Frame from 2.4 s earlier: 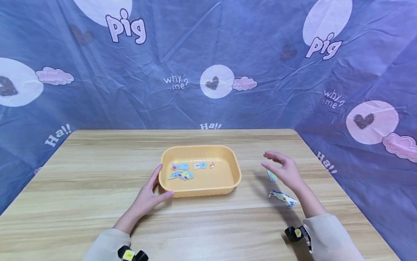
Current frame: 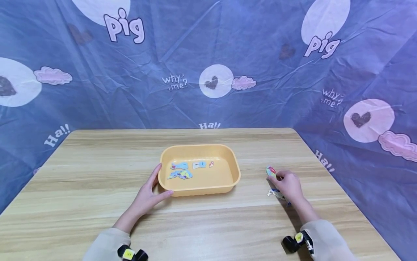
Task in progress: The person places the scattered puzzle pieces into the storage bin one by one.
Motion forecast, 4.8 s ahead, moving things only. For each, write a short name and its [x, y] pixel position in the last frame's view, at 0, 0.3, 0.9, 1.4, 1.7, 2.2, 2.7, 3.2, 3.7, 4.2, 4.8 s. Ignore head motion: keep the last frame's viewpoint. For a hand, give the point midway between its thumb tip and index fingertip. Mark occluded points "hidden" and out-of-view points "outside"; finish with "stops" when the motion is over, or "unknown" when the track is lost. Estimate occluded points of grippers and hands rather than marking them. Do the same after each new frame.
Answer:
red, green and blue puzzle piece: [272, 173] [272, 173] [270, 172] [268, 172] [267, 172] [268, 173] [267, 174] [266, 175] [265, 174] [265, 170] [262, 166]
right hand: [278, 180] [276, 179] [275, 176] [276, 176] [276, 176] [278, 179] [279, 180] [279, 180] [278, 178] [277, 174] [274, 171]

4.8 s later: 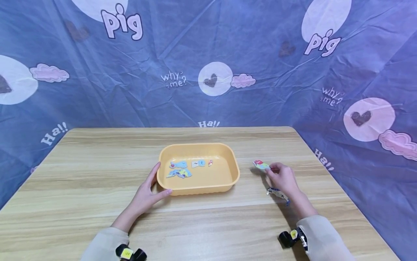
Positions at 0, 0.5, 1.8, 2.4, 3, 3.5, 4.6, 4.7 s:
red, green and blue puzzle piece: [262, 165] [262, 163] [248, 150] [231, 146] [220, 148] [212, 151] [200, 155] [200, 154]
right hand: [274, 170] [274, 168] [262, 155] [244, 151] [231, 152] [223, 155] [210, 158] [209, 158]

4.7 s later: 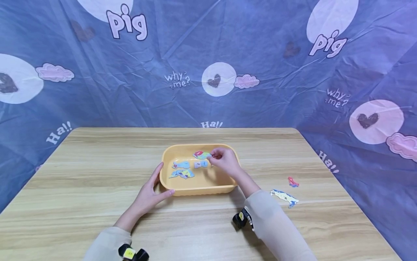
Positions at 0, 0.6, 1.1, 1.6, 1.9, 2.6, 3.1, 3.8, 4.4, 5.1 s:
red, green and blue puzzle piece: [203, 155] [201, 159] [200, 163] [201, 167] [201, 169] [202, 172] stops
right hand: [212, 159] [210, 161] [210, 166] [211, 169] [211, 171] [213, 173] [216, 170] [220, 162] [224, 157] [231, 153]

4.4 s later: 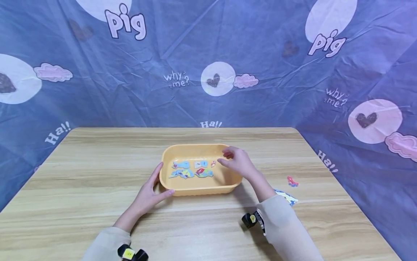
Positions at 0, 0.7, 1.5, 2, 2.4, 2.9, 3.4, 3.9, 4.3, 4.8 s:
right hand: [224, 157] [231, 153] [251, 154] [268, 156] [278, 163] [286, 179] [294, 187] [297, 200] [295, 205] [296, 205]

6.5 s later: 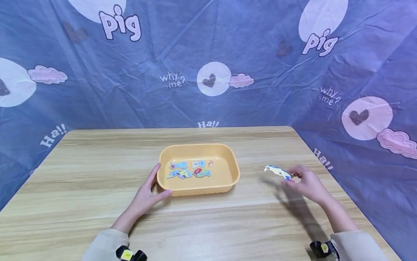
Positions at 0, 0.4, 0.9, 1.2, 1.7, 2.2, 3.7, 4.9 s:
long cream and blue puzzle piece: [278, 171] [276, 166] [269, 161] [261, 157] [249, 149] [239, 144] [208, 147] [194, 155]
right hand: [290, 180] [289, 174] [281, 167] [273, 164] [261, 156] [251, 150] [218, 152] [204, 162]

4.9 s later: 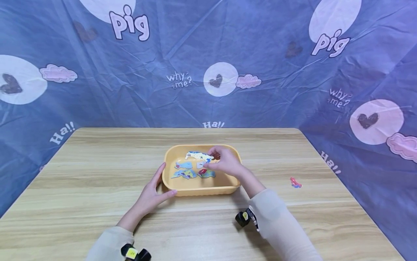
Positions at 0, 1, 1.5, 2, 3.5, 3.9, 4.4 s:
long cream and blue puzzle piece: [199, 156] [189, 170] [186, 174] [186, 178] [186, 184] stops
right hand: [210, 162] [198, 174] [196, 179] [195, 183] [196, 182] [197, 177] [200, 172]

